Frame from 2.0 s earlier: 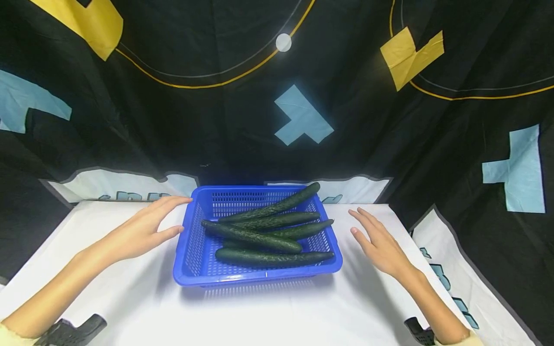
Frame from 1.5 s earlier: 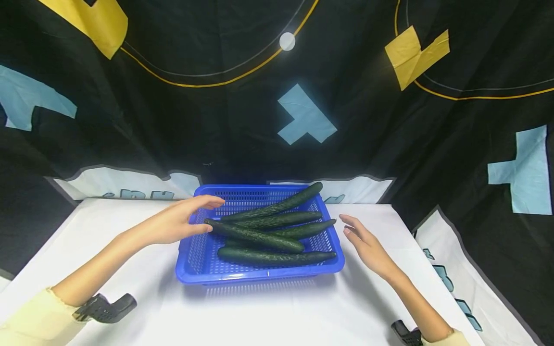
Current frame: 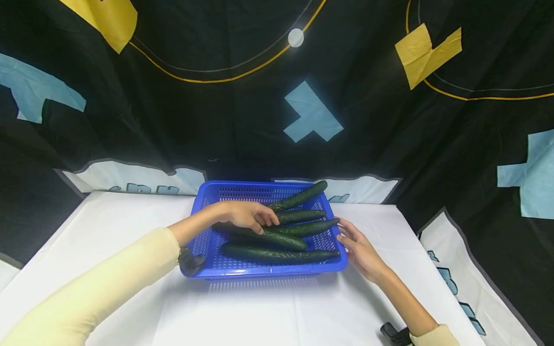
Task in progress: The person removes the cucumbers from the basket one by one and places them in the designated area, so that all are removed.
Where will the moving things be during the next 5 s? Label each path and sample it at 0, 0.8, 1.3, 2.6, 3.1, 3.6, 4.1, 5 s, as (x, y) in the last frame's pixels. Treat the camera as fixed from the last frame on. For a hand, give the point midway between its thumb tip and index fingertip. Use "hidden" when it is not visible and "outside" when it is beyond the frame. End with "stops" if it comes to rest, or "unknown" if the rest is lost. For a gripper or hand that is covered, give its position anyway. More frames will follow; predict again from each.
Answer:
dark green cucumber: (259, 236) (260, 232) (261, 204) (154, 214) (139, 232) (133, 246) stops
left hand: (263, 229) (263, 229) (265, 201) (167, 197) (148, 212) (136, 222) (135, 225) (137, 213)

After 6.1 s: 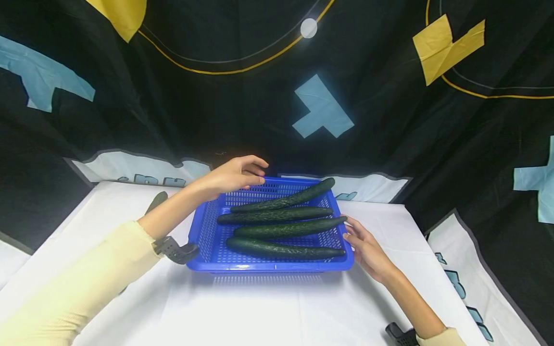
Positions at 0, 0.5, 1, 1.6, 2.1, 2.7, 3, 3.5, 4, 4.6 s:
dark green cucumber: (285, 202) (285, 202) (285, 202) (285, 201) (286, 202) (287, 198) (288, 187) (286, 161) (252, 152) (192, 169)
left hand: (259, 175) (280, 191) (283, 196) (282, 198) (283, 200) (284, 196) (286, 187) (281, 159) (246, 148) (190, 162)

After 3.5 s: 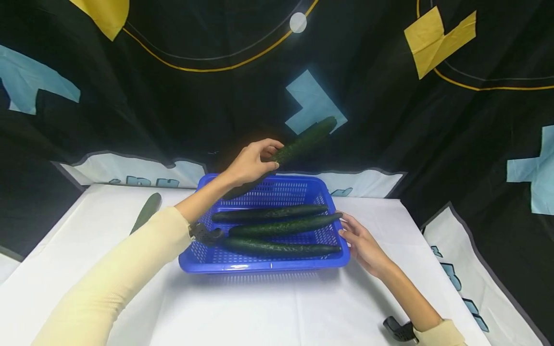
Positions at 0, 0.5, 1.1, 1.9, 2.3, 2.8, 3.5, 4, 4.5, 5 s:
dark green cucumber: (279, 159) (244, 150) (181, 169) (107, 238) (107, 246) (109, 248) (115, 250) (123, 245) stops
left hand: (274, 157) (238, 147) (181, 162) (114, 214) (113, 222) (114, 223) (117, 224) (119, 215) (171, 180) (240, 179)

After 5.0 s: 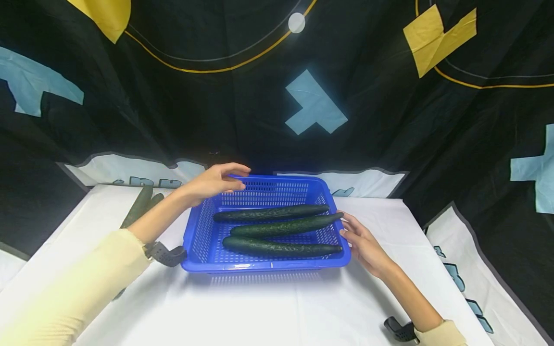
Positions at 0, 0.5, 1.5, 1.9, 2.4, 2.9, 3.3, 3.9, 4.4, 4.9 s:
dark green cucumber: (271, 212) (271, 212) (272, 210) (275, 200) (271, 170) (227, 167) (166, 185) (101, 226) (88, 245) (92, 251)
left hand: (241, 179) (272, 197) (277, 207) (280, 196) (274, 164) (234, 156) (180, 167) (121, 196) (103, 213) (104, 219)

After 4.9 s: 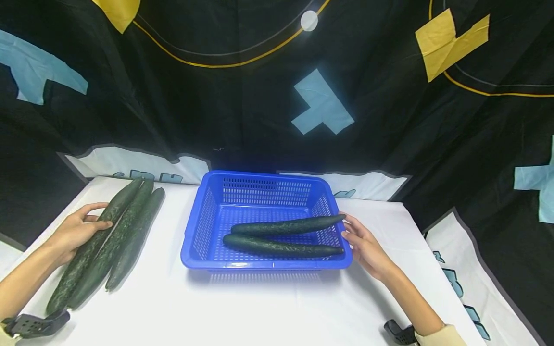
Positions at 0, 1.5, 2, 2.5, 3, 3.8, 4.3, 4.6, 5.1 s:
dark green cucumber: (287, 227) (287, 227) (287, 227) (287, 227) (287, 227) (288, 220) (289, 191) (281, 173) (251, 169)
left hand: (104, 213) (170, 177) (249, 188) (284, 206) (290, 218) (290, 216) (288, 186) (280, 167) (251, 156)

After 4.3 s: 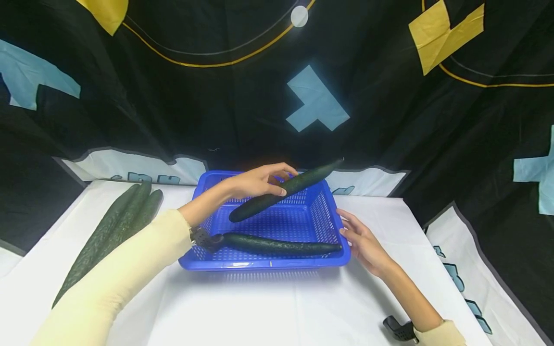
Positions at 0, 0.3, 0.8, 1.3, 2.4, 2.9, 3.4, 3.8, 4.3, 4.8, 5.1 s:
dark green cucumber: (286, 189) (276, 171) (245, 168) (181, 177) (75, 231) (71, 245) (69, 251) stops
left hand: (285, 185) (275, 165) (246, 156) (186, 158) (85, 203) (80, 218) (83, 219) (106, 198) (196, 207) (233, 215) (258, 225)

